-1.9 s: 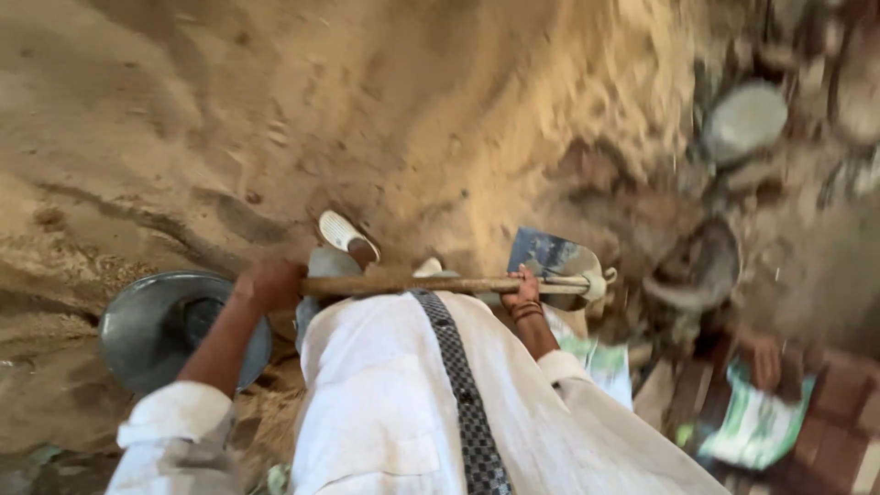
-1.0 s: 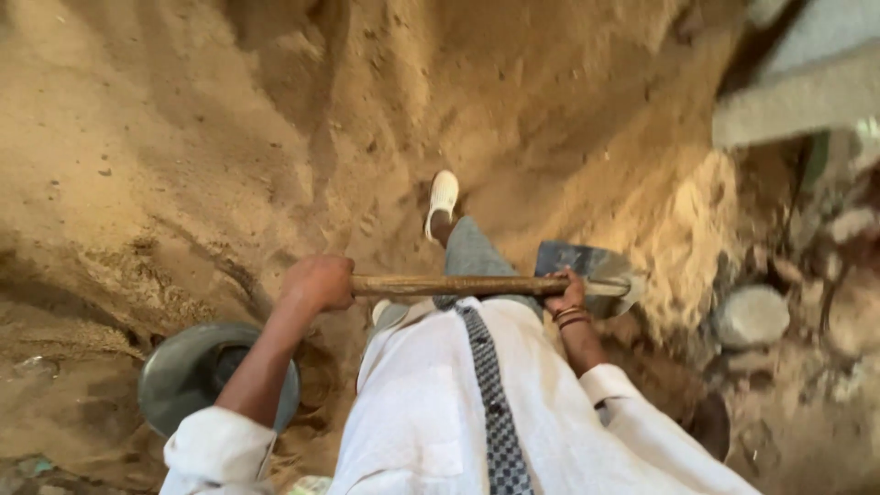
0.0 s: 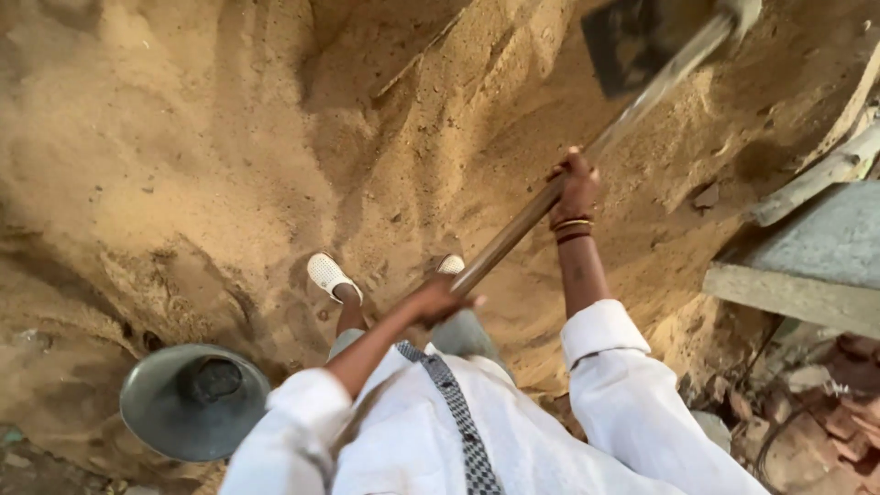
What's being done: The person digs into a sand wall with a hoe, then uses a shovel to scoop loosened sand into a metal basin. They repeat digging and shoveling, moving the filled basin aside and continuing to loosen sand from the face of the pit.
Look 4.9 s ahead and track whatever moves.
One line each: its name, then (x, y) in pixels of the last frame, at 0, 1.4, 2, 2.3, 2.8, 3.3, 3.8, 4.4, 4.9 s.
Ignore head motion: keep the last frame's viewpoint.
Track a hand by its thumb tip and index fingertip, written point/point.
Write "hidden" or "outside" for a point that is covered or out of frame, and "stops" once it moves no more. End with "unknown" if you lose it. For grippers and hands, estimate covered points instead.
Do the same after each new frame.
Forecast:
wooden-handled hoe: (591, 154) (362, 150) (390, 160) (333, 158) (215, 149) (399, 190) (458, 228) (618, 55) (428, 140)
left hand: (476, 302)/(462, 300) (378, 191)/(369, 195) (304, 193)/(293, 198) (142, 219)/(158, 216) outside (204, 219)/(213, 209) (285, 270)/(287, 257) (508, 178)/(498, 167) (398, 238)/(392, 241)
right hand: (568, 150)/(566, 159) (355, 165)/(351, 175) (458, 137)/(459, 131) (424, 114)/(425, 127) (273, 100)/(284, 108) (463, 168)/(460, 177) (508, 203)/(507, 212) (556, 95)/(555, 108) (393, 224)/(394, 227)

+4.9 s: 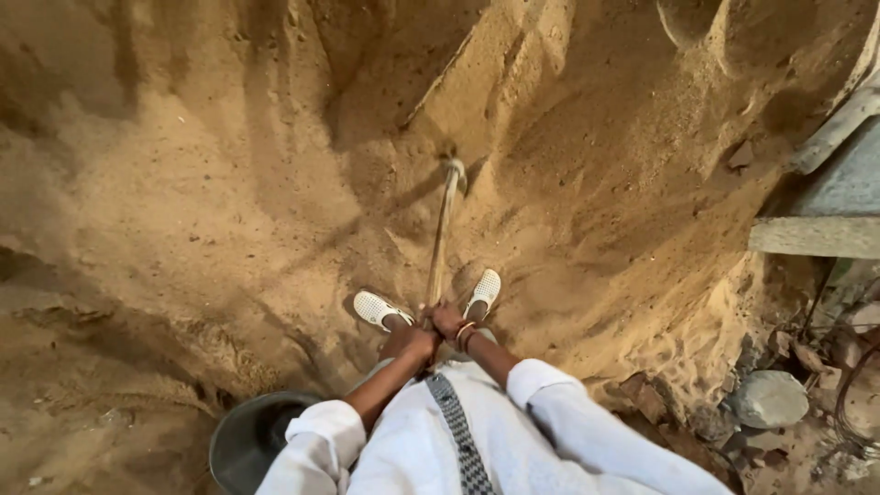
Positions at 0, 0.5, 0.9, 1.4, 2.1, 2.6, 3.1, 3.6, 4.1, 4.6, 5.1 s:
wooden-handled hoe: (443, 227) (421, 240) (430, 229) (487, 261) (255, 305) (347, 352) (329, 346) (341, 284) (346, 266) (332, 319) (306, 343)
left hand: (439, 338)/(433, 339) (422, 309)/(423, 314) (453, 256)/(452, 263) (449, 339)/(438, 348) outside outside outside (348, 338)/(340, 332) (333, 342)/(317, 314) (321, 397)/(305, 384) (290, 397)/(285, 386)
right hand: (424, 309)/(424, 310) (400, 288)/(402, 302) (438, 246)/(429, 249) (535, 197)/(518, 202) (314, 226)/(325, 235) (372, 276)/(380, 279) (345, 259)/(353, 264) (427, 277)/(424, 281) (474, 285)/(468, 287) (477, 319)/(471, 319) (420, 381)/(420, 384)

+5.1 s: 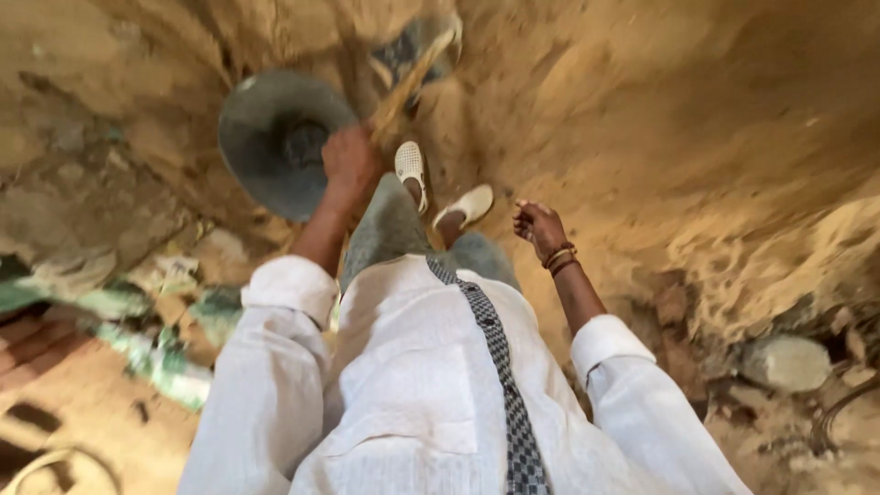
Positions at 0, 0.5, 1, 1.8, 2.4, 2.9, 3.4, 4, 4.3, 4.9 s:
wooden-handled hoe: (410, 83) (405, 113) (394, 128) (457, 154) (501, 191) (508, 198) (513, 188) (493, 159) (461, 181) (468, 224)
gray metal basin: (290, 144) (290, 144) (331, 194) (392, 239) (604, 327) (562, 353) (539, 324) stops
left hand: (370, 143)/(368, 126) (386, 163)/(376, 151) (368, 175)/(371, 160) (399, 194)/(399, 181) (444, 213)/(446, 198) (460, 212)/(463, 196) (469, 200)/(471, 183) (448, 196)/(448, 203) (454, 228)/(451, 231) (447, 272)/(442, 279)
right hand: (524, 198)/(519, 202) (445, 216)/(443, 220) (394, 210)/(399, 203) (426, 271)/(420, 276) (583, 371)/(577, 368) (528, 361)/(524, 360) (541, 343)/(533, 340) (556, 325)/(551, 323) (565, 284)/(567, 274) (583, 325)/(580, 322)

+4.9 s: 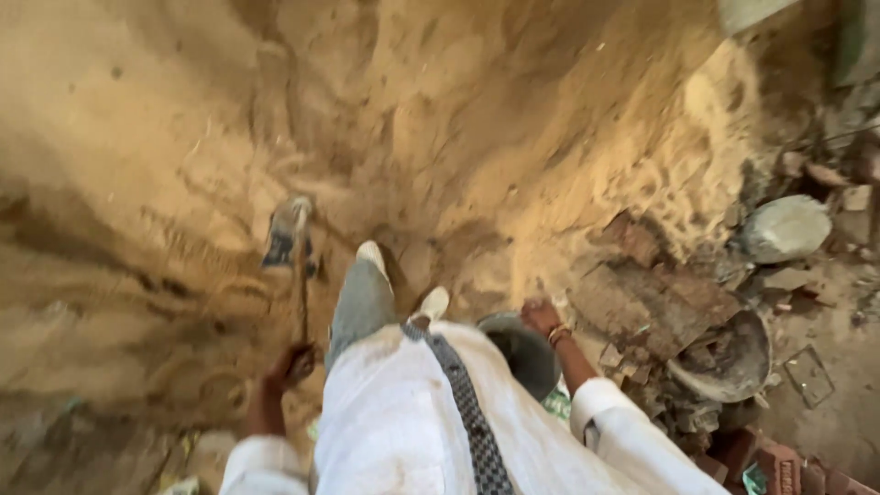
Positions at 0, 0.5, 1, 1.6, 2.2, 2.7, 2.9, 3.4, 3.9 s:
wooden-handled hoe: (298, 272) (275, 181) outside (312, 84) (322, 149) (370, 220) (376, 217) (367, 207) (471, 284)
left hand: (310, 333)/(304, 344) (251, 164)/(265, 165) outside (358, 186)/(354, 196) (363, 219)/(364, 226) (386, 277)/(379, 284) (390, 282)/(384, 288) (384, 230)/(384, 235) (437, 315)/(432, 320)
right hand: (521, 305)/(520, 304) (488, 238)/(489, 232) (435, 162)/(437, 157) (464, 231)/(469, 225) (507, 274)/(504, 265) (536, 331)/(535, 323) (528, 339)/(526, 331) (434, 341)/(436, 330) (487, 288)/(463, 291)

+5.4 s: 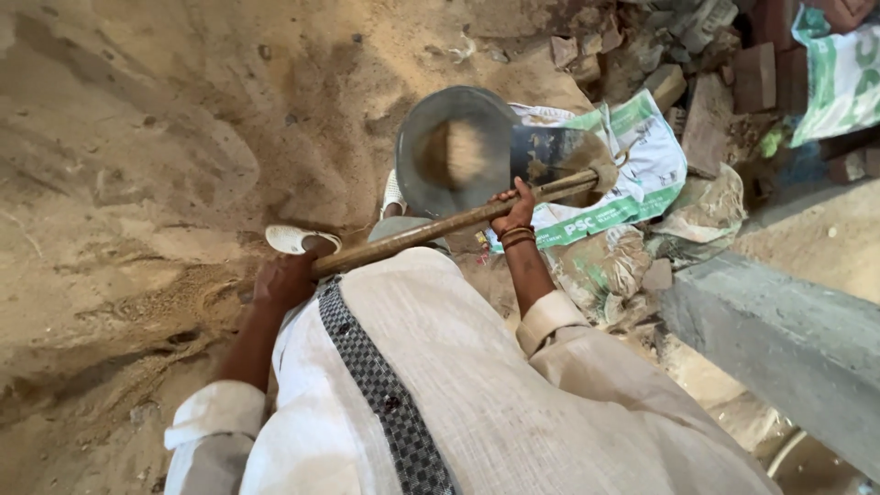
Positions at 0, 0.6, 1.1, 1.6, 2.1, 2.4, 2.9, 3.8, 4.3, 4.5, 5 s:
wooden-handled hoe: (474, 217) (369, 203) outside (153, 15) (234, 146) (219, 143) (190, 123) (409, 199) (283, 187) (232, 194) (113, 225)
left hand: (308, 281)/(315, 262) (275, 380)/(265, 369) (237, 226)/(225, 225) (293, 162)/(281, 155) (326, 203)/(323, 210) (312, 200)/(313, 209) (220, 130)/(263, 141) (367, 155)/(368, 165) (228, 156)/(236, 165) (174, 179)/(184, 185) (76, 246)/(83, 253)
right hand: (517, 175)/(517, 193) (388, 125)/(399, 137) outside (257, 143)/(269, 151) (276, 204)/(290, 208) (256, 193)/(273, 198) (244, 170)/(264, 177) (471, 228)/(477, 225) (355, 195)/(358, 186) (288, 187)/(291, 175) (113, 205)/(107, 193)

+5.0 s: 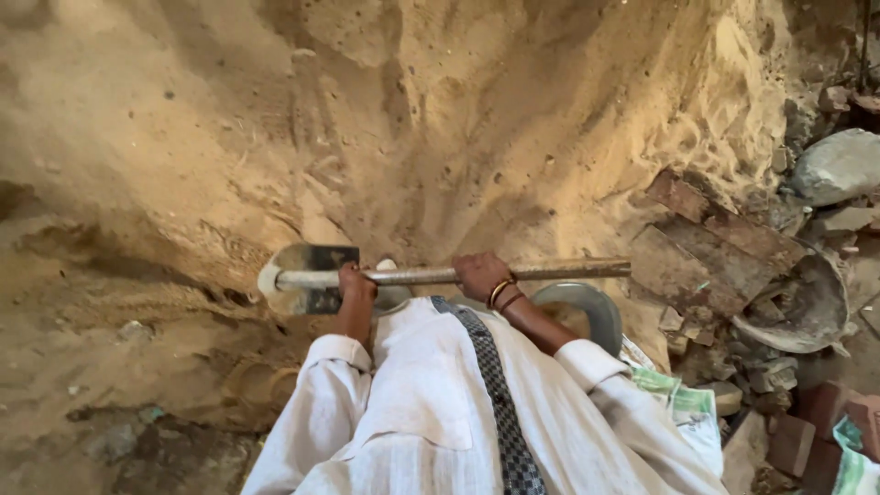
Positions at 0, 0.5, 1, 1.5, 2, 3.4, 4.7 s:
wooden-handled hoe: (413, 276) (426, 271) (433, 32) (433, 56) (448, 142) (534, 276) (421, 221)
left hand: (351, 259)/(353, 267) (384, 231)/(384, 230) outside/(431, 6) (471, 129)/(452, 139) (478, 202)/(465, 214) (532, 238)/(528, 251) (492, 268)/(491, 281)
right hand: (459, 280)/(462, 270) (506, 305)/(502, 288) (502, 166)/(514, 139) (459, 143)/(459, 138) (458, 213)/(455, 222) (618, 469)/(625, 449) (482, 292)/(476, 287)

